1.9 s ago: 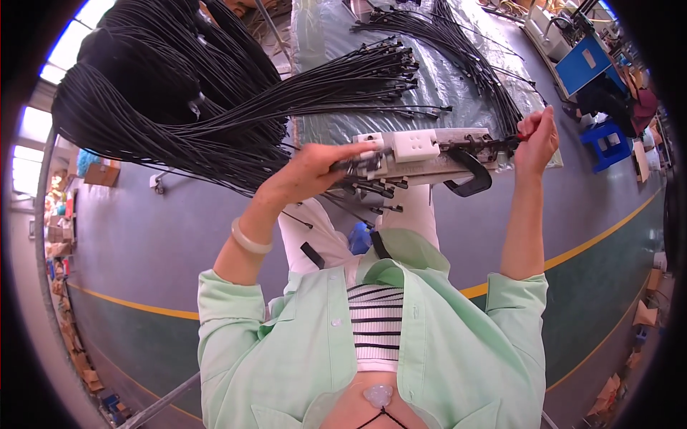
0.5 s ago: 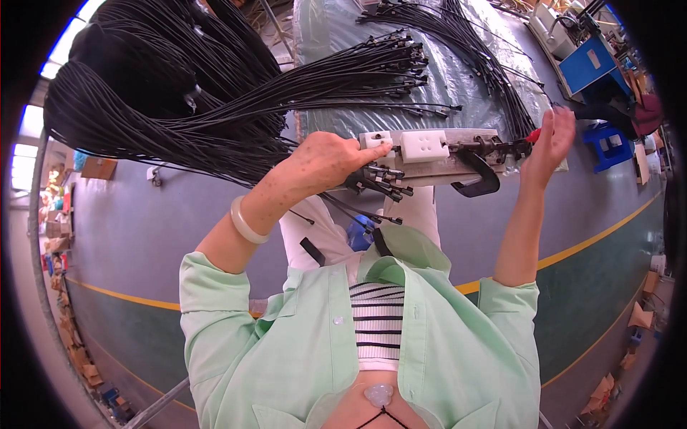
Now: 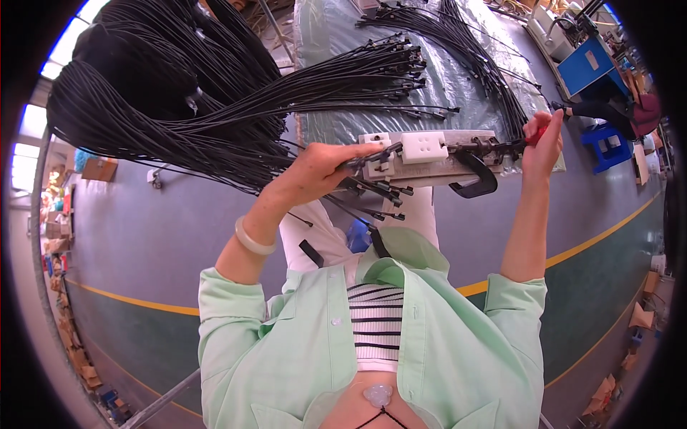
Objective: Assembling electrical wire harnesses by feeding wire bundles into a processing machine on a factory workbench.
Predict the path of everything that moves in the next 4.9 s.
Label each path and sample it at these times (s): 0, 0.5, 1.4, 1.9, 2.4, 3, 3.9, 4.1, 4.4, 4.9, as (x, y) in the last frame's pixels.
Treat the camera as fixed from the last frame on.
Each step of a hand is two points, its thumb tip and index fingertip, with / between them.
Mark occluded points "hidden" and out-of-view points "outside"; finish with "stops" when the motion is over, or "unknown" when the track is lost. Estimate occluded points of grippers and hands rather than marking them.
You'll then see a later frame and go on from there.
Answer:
red-handled toggle clamp lever: (537, 134) (538, 133) (538, 133) (538, 134) (528, 137) (541, 134) (541, 134) (540, 134) (511, 136) (538, 133)
bunch of black cables with connectors: (360, 175) (363, 188) (362, 182) (362, 183) (358, 182) (364, 195) (351, 190) (349, 190) (348, 191) (361, 199)
left hand: (350, 170)/(381, 151) (354, 181)/(367, 165) (346, 157)/(381, 141) (347, 155)/(388, 149) (346, 164)/(383, 150) (348, 186)/(380, 163) (345, 153)/(389, 149) (339, 156)/(384, 152) (339, 157)/(383, 148) (369, 182)/(392, 163)
right hand: (543, 111)/(534, 111) (389, 190)/(384, 170) (401, 157)/(399, 146) (546, 114)/(548, 112) (539, 112)/(529, 119) (398, 175)/(395, 164) (561, 144)/(560, 134) (553, 120)/(547, 116) (509, 109)/(502, 128) (417, 166)/(408, 156)

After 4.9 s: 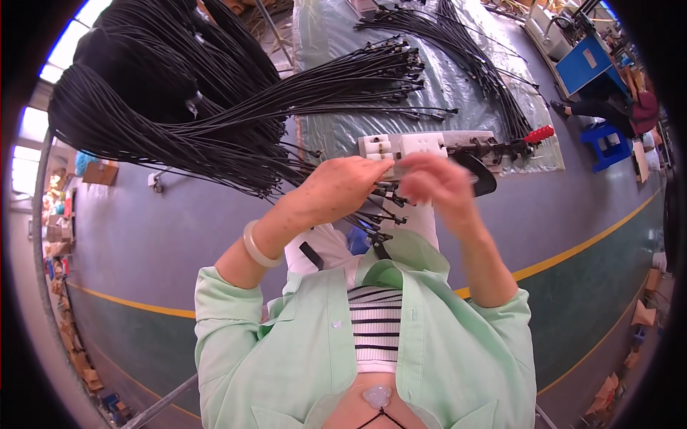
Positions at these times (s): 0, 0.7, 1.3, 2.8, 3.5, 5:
red-handled toggle clamp lever: (539, 135) (542, 132) (495, 144) (546, 140) stops
bunch of black cables with connectors: (363, 202) (349, 196) (347, 198) (355, 204) stops
left hand: (372, 185)/(394, 166) (340, 154)/(386, 149) (338, 164)/(384, 151) (336, 171)/(345, 143) (332, 174)/(339, 145) (340, 165)/(345, 138)
right hand: (419, 169)/(410, 159) (516, 141)/(524, 134) (495, 115)/(497, 136) (445, 276)/(442, 278) (446, 244)/(442, 243) (485, 263)/(481, 258)

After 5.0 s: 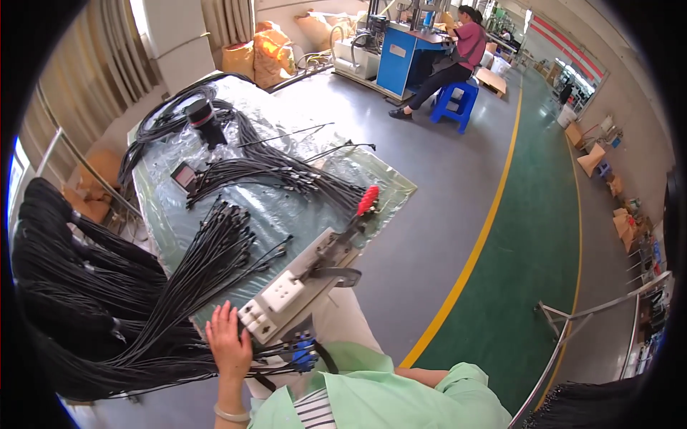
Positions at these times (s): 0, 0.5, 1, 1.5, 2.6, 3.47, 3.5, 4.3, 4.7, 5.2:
bunch of black cables with connectors: hidden hidden hidden hidden (208, 268) (217, 289) (217, 288) (167, 253) (248, 328) (247, 331)
left hand: (244, 333)/(233, 312) (244, 338)/(233, 317) (257, 323)/(244, 302) (222, 321)/(217, 307) (171, 284)/(170, 291) (212, 321)/(203, 304) (212, 320)/(203, 302) (169, 281)/(183, 287) (239, 349)/(240, 347) (255, 342)/(257, 340)
right hand: (426, 295)/(420, 293) (414, 257)/(406, 256) (413, 262)/(404, 259) (397, 317)/(393, 318) (330, 294)/(324, 289) (322, 301)/(315, 296) (321, 301)/(314, 296) (300, 313)/(292, 309) (277, 267)/(256, 263) (265, 276)/(251, 263)

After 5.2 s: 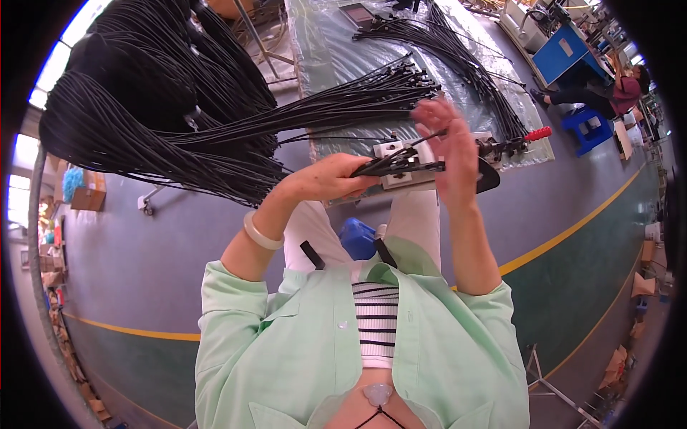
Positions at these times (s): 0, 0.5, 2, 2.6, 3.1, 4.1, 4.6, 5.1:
red-handled toggle clamp lever: (538, 134) (538, 134) (538, 134) (504, 137) (526, 133) (530, 131) (512, 134) (533, 129)
bunch of black cables with connectors: (381, 165) (370, 177) (387, 172) (385, 176) (372, 176) (384, 177) (384, 179) (370, 172)
left hand: (375, 182)/(374, 182) (369, 192)/(369, 183) (367, 168)/(400, 157) (361, 176)/(397, 158) (372, 184)/(381, 178) (361, 168)/(403, 156) (361, 173)/(403, 158) (377, 189)/(386, 187)
right hand: (452, 123)/(435, 106) (427, 155)/(420, 146) (419, 158)/(414, 148) (494, 115)/(492, 135) (541, 114)/(535, 117) (433, 153)/(436, 140) (504, 115)/(499, 131) (523, 124)/(525, 121)

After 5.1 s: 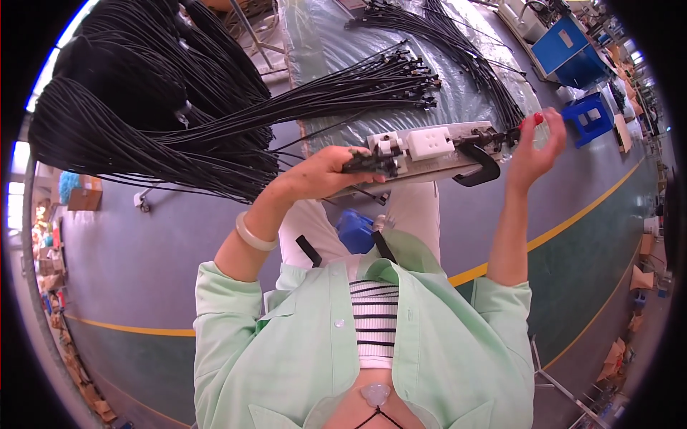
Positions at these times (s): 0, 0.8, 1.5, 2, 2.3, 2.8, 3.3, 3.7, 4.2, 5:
red-handled toggle clamp lever: (536, 120) (532, 123) (491, 131) (531, 125) (531, 122) (531, 122) (531, 122) (531, 122) (525, 124) (537, 122)
bunch of black cables with connectors: (365, 164) (379, 171) (379, 168) (360, 161) (369, 161) (366, 162) (373, 160) (368, 158) (377, 169) (370, 171)
left hand: (372, 182)/(382, 179) (356, 164)/(400, 147) (362, 167)/(392, 148) (366, 179)/(375, 177) (378, 176)/(381, 193) (357, 170)/(370, 151) (362, 164)/(376, 147) (357, 167)/(383, 143) (356, 160)/(401, 151) (365, 177)/(388, 165)
right hand: (525, 114)/(528, 112) (458, 136)/(465, 124) (479, 114)/(488, 129) (543, 105)/(531, 111) (430, 155)/(433, 143) (404, 157)/(406, 139) (405, 158)/(404, 136) (409, 155)/(410, 140) (503, 127)/(512, 119) (526, 104)/(530, 104)

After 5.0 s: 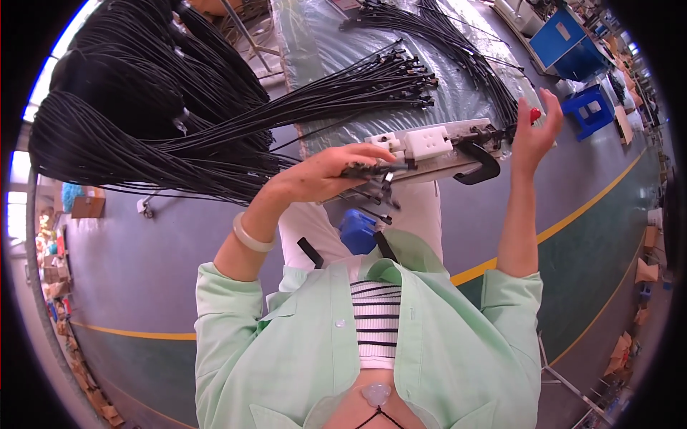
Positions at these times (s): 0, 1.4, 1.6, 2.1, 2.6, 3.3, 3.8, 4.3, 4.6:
red-handled toggle clamp lever: (534, 115) (527, 117) (523, 116) (525, 118) (534, 115) (534, 115) (534, 115) (522, 116) (512, 121)
bunch of black cables with connectors: (365, 173) (373, 176) (368, 178) (371, 171) (377, 185) (358, 177) (366, 176) (368, 173) (360, 171)
left hand: (360, 180)/(383, 166) (359, 160)/(399, 146) (358, 166)/(395, 148) (358, 167)/(391, 145) (367, 191)/(392, 175) (346, 180)/(363, 161) (350, 161)/(393, 146) (352, 162)/(395, 149) (348, 165)/(390, 147)
right hand: (521, 97)/(525, 97) (546, 114)/(552, 109) (536, 100)/(530, 95) (539, 99)/(522, 109) (405, 180)/(398, 162) (400, 164)/(399, 149) (422, 141)/(427, 126) (521, 94)/(515, 105) (512, 97)/(505, 109)

